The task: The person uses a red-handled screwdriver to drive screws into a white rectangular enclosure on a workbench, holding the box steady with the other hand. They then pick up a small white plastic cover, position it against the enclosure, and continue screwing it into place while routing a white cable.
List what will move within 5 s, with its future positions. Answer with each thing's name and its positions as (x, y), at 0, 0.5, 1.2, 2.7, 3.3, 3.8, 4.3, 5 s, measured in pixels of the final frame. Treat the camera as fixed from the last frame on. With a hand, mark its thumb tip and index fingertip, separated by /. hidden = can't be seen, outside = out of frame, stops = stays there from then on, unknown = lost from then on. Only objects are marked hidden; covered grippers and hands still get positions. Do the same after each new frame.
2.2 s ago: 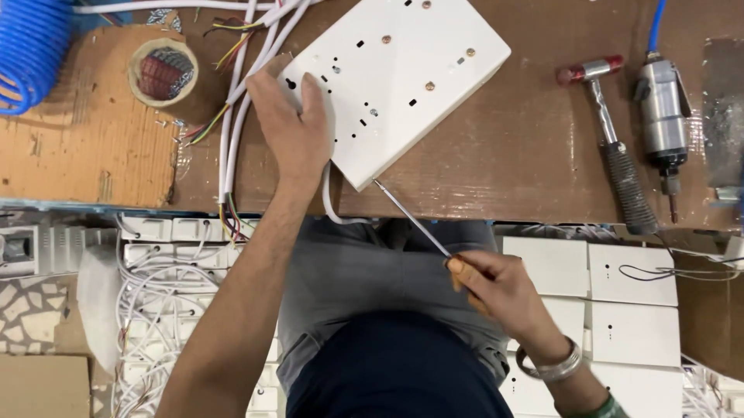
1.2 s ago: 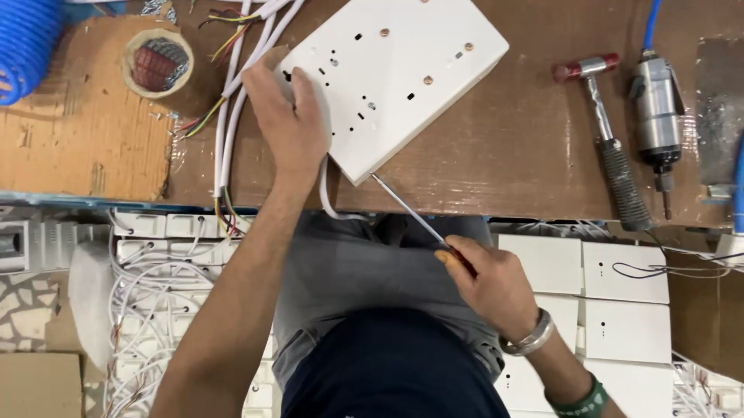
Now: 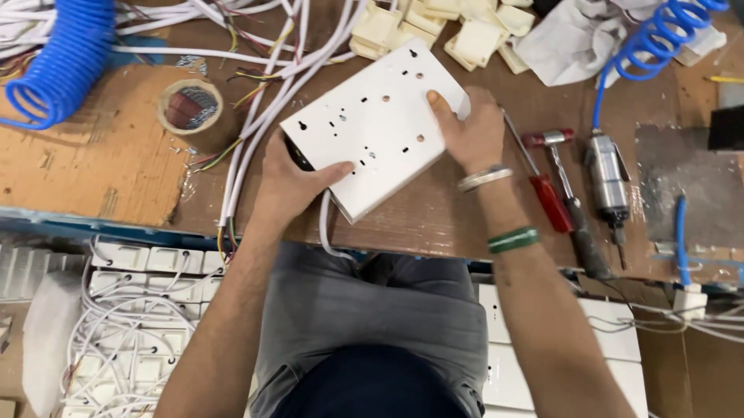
white rectangular enclosure with cable: (375, 128) (395, 132) (451, 179) (446, 189) (438, 176) (409, 173) (370, 168) (369, 159)
left hand: (354, 174)/(298, 130) (370, 192)/(292, 118) (392, 263)/(353, 200) (431, 309)/(425, 261) (440, 238)/(487, 157) (438, 244)/(459, 144) (425, 223)/(399, 123) (429, 204)/(396, 118)
right hand: (427, 100)/(457, 94) (467, 117)/(475, 114) (541, 129)/(528, 125) (453, 113)/(440, 94) (496, 221)/(494, 202) (513, 236)/(501, 213) (477, 94)/(481, 83) (453, 46)/(490, 22)

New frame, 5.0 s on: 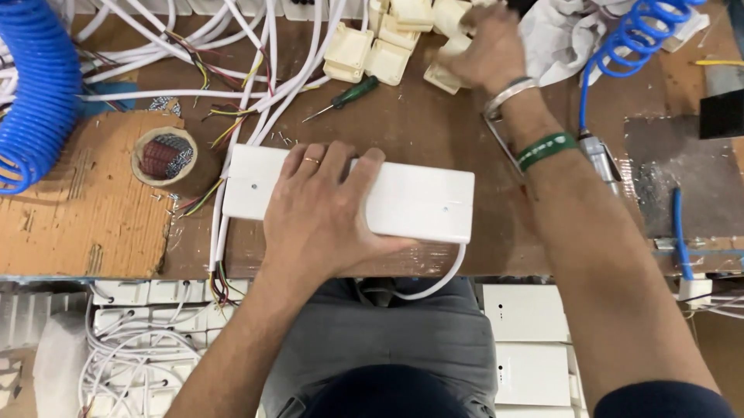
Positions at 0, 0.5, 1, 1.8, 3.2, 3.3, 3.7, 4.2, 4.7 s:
white rectangular enclosure with cable: (349, 195) (354, 197) (343, 201) (346, 190) (352, 216) (351, 216) (352, 211) (343, 203) (341, 201)
small off-white plastic cover: hidden hidden hidden hidden (496, 48) (502, 50) (545, 118) (526, 246) (507, 268)
left hand: (416, 235)/(372, 152) (409, 238)/(375, 156) (379, 193)/(376, 187) (377, 201)/(366, 157) (420, 255)/(372, 169) (419, 253)/(373, 170) (417, 244)/(379, 165) (376, 255)/(363, 150) (344, 239)/(377, 163)
right hand: (431, 55)/(468, 27) outside outside outside (487, 85)/(488, 64) (488, 87)/(495, 58) (552, 140)/(561, 116) (562, 262)/(548, 243) (546, 284)/(528, 262)

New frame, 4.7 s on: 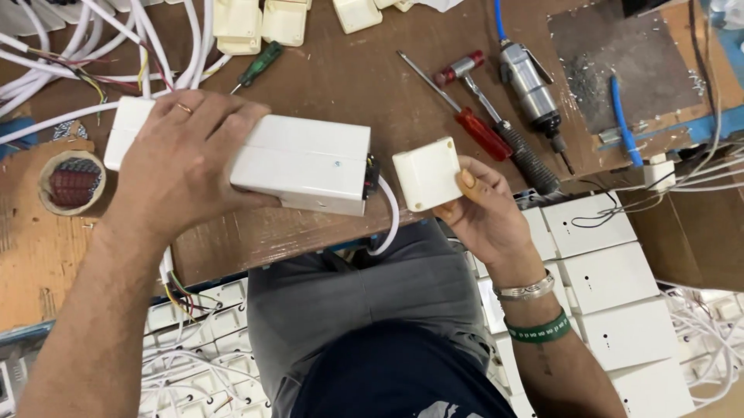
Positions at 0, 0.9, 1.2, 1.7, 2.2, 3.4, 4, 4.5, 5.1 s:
white rectangular enclosure with cable: (241, 154) (230, 144) (230, 144) (199, 140) (184, 124) (183, 132) stops
small off-white plastic cover: (428, 174) (426, 176) (403, 172) (179, 96) (209, 42) (262, 53) (260, 59) (249, 65) (262, 58)
left hand: (265, 195)/(260, 104) (420, 226)/(403, 193) (403, 211)/(389, 196) (197, 143)/(186, 126) (214, 93)/(201, 60) (245, 53)/(237, 26) outside (86, 190)/(104, 172) (83, 188)/(92, 180)
right hand: (466, 177)/(447, 162) (474, 167)/(442, 157) (450, 166)/(428, 150) (307, 192)/(309, 101) (293, 169)/(303, 91) (289, 60)/(276, 34) (277, 66)/(268, 47) (264, 77)/(256, 53) (277, 71)/(270, 48)

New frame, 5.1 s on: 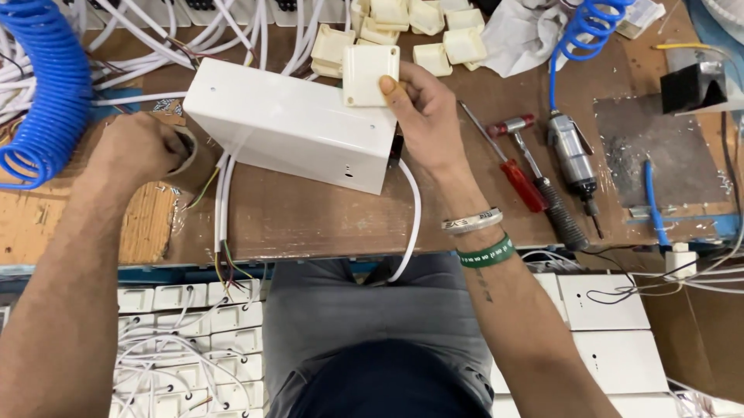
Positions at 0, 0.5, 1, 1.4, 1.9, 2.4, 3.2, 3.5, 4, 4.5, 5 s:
small off-white plastic cover: (371, 75) (556, 82) (595, 149) (538, 143) (397, 56) (356, 55) (330, 50) (325, 46) (330, 45) (353, 59) (391, 179)
left hand: (167, 158)/(175, 152) (294, 227)/(296, 214) (447, 137)/(449, 143) (471, 127)/(470, 135) (402, 56)/(376, 49) (358, 63)/(344, 57) (331, 59)/(321, 48) (326, 53)/(317, 44) (331, 50)/(321, 41) (349, 58)/(342, 63) (385, 173)/(370, 164)
right hand: (382, 87)/(377, 70) (583, 97)/(561, 82) (626, 164)/(611, 160) (562, 154)/(552, 150) (443, 89)/(433, 74) outside outside outside outside outside (427, 181)/(427, 172)

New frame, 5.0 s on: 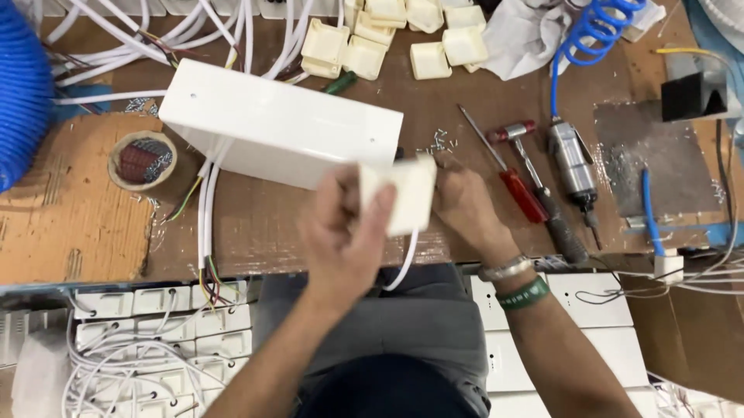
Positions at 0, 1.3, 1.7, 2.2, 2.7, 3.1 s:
small off-white plastic cover: (398, 195) (399, 255) (375, 257) (361, 236) (363, 234) (365, 221)
left hand: (392, 189)/(376, 178) (388, 266)/(388, 244) (377, 265)/(367, 249) (366, 245)/(359, 228) (367, 245)/(358, 228) (366, 236)/(359, 219)
right hand: (426, 186)/(426, 176) (467, 178)/(461, 159) (433, 180)/(442, 173) (427, 180)/(426, 167) (426, 179)/(431, 170) (431, 165)/(437, 151)

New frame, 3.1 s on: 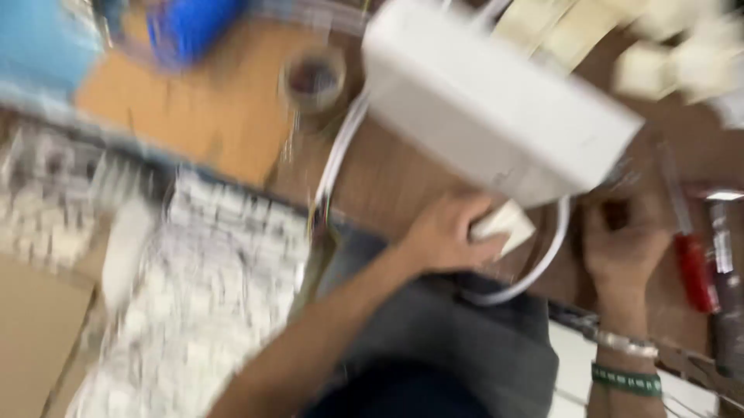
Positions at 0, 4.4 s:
small off-white plastic cover: (503, 228) (483, 221)
left hand: (498, 243)/(496, 222) (481, 234)/(496, 204)
right hand: (592, 201)/(611, 189) outside

